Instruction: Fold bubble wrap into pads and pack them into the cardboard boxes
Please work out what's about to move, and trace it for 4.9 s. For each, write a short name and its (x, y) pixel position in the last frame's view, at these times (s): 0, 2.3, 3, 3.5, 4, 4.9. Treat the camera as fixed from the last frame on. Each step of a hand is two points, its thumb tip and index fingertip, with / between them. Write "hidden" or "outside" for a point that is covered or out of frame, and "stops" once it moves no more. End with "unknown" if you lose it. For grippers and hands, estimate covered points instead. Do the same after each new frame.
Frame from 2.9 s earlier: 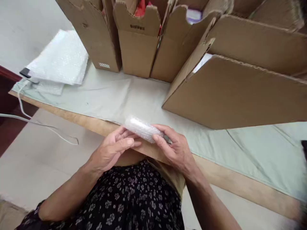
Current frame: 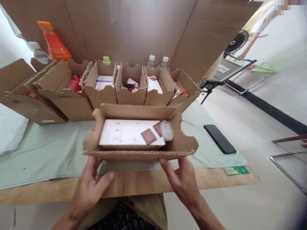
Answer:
cardboard box with white carton: (139, 134) (253, 152) (231, 117) (212, 97) (211, 95) (223, 86)
left hand: (110, 166)/(104, 147) (195, 138)/(196, 118) (171, 170)/(175, 155) (176, 172)/(176, 156) stops
right hand: (159, 153)/(162, 149) (235, 174)/(278, 166) (223, 131)/(262, 127) (195, 110)/(223, 103) (191, 107)/(218, 101) (190, 104)/(196, 89)

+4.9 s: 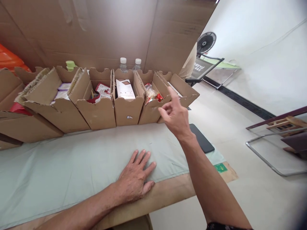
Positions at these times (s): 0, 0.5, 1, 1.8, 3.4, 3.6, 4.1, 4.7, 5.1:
cardboard box with snack bag: (153, 97) (172, 138) (202, 174) (94, 126) (80, 129) stops
bubble wrap sheet: hidden hidden hidden hidden hidden hidden (29, 203) (95, 186) (97, 183)
left hand: (155, 184)/(155, 164) (130, 149)/(127, 131) (141, 171)/(139, 141) (69, 160)/(57, 146) outside outside (68, 195)/(72, 197) (84, 197)/(90, 190) (87, 195)/(92, 189)
right hand: (162, 109)/(166, 93) (191, 170)/(185, 164) (188, 198)/(198, 185) (117, 145)/(122, 143) (117, 146)/(124, 140) (116, 145)/(123, 138) (76, 223)/(98, 173) (149, 161)/(146, 151) (179, 173)/(175, 179)

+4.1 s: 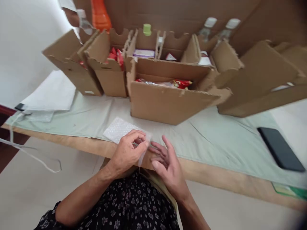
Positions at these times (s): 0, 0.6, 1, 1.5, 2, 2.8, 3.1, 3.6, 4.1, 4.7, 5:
bubble wrap sheet: (124, 134) (157, 144) (156, 144) (155, 144) (158, 145) (156, 143) (158, 149) (176, 188) (200, 161) (204, 153) (203, 152)
left hand: (147, 141)/(147, 143) (149, 148)/(154, 145) (149, 148)/(152, 146) (148, 151)/(153, 147) (144, 151)/(150, 148) (136, 151)/(145, 148) (137, 150)/(147, 149) (149, 151)/(161, 157) (172, 151)/(192, 155) (183, 159)/(190, 147) (182, 158)/(191, 143)
right hand: (152, 160)/(161, 136) (212, 147)/(208, 137) (244, 175)/(233, 177) (228, 187)/(227, 174) (201, 180)/(200, 170) (187, 165)/(174, 159) (184, 171)/(176, 164) (192, 192)/(186, 186) (206, 191)/(200, 180) (217, 181)/(232, 171) (202, 181)/(204, 172)

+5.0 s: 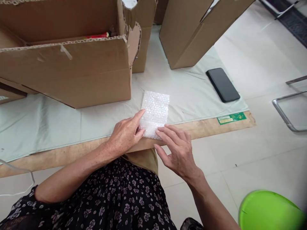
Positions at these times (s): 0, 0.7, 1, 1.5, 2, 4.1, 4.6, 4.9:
cardboard box with snack bag: (70, 56) (70, 56) (70, 56) (70, 56) (70, 56) (70, 56) (110, 80) (5, 74)
bubble wrap sheet: (154, 115) (153, 119) (152, 117) (152, 119) (147, 124) (119, 64) (150, 95) (104, 88)
left hand: (140, 128)/(144, 110) (140, 126)/(145, 118) (140, 125)/(143, 116) (140, 120)/(144, 115) (142, 133)/(145, 126) (46, 96)/(7, 70) (82, 126)/(74, 108) (19, 128)/outside
right hand: (157, 142)/(156, 134) (165, 133)/(166, 126) (159, 133)/(153, 128) (158, 130)/(159, 120) (156, 129)/(151, 123) (141, 70)/(145, 59) (145, 105)/(148, 109) (102, 105)/(111, 99)

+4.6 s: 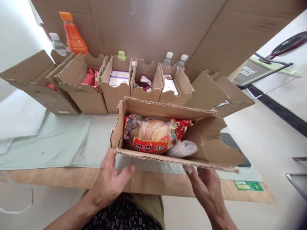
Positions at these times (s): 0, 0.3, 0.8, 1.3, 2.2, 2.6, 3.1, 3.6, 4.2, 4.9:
cardboard box with snack bag: (166, 137) (119, 123) (210, 165) (216, 173) (212, 129) (201, 107) (192, 96) stops
bubble wrap sheet: (182, 149) (155, 137) hidden hidden hidden hidden hidden hidden hidden hidden
cardboard box with white carton: (175, 84) (175, 84) (175, 84) (175, 84) (175, 84) (175, 84) (175, 84) (175, 84) (175, 84) (195, 143)
left hand: (130, 160)/(126, 143) (102, 154)/(92, 133) (170, 151)/(169, 130) (171, 148)/(166, 132) (163, 150)/(161, 136) (163, 151)/(163, 141) (162, 152)/(163, 143) (162, 152)/(163, 142) (160, 149)/(163, 141) (143, 129)/(139, 120)
right hand: (183, 159)/(180, 160) (157, 152)/(158, 146) (221, 214)/(231, 188) unknown

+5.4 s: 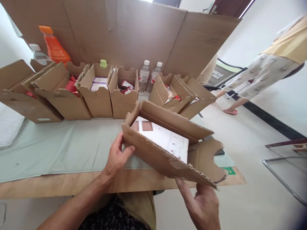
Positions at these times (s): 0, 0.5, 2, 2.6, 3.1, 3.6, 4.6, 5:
cardboard box with white carton: (168, 146) (110, 113) (105, 112) stops
bubble wrap sheet: hidden hidden hidden (84, 162) (115, 156) (116, 156) (159, 178) (145, 173)
left hand: (132, 144)/(130, 130) (91, 129)/(84, 120) outside (107, 167)/(107, 149) (101, 167)/(107, 160) (106, 167)/(112, 160) (141, 193)/(150, 183) (125, 186)/(143, 179)
right hand: (178, 175)/(184, 162) (130, 131)/(134, 124) (130, 132)/(135, 130) (113, 163)/(118, 147) (147, 156)/(149, 144) (156, 162)/(153, 158) (184, 196)/(189, 194) (150, 200)/(151, 202)

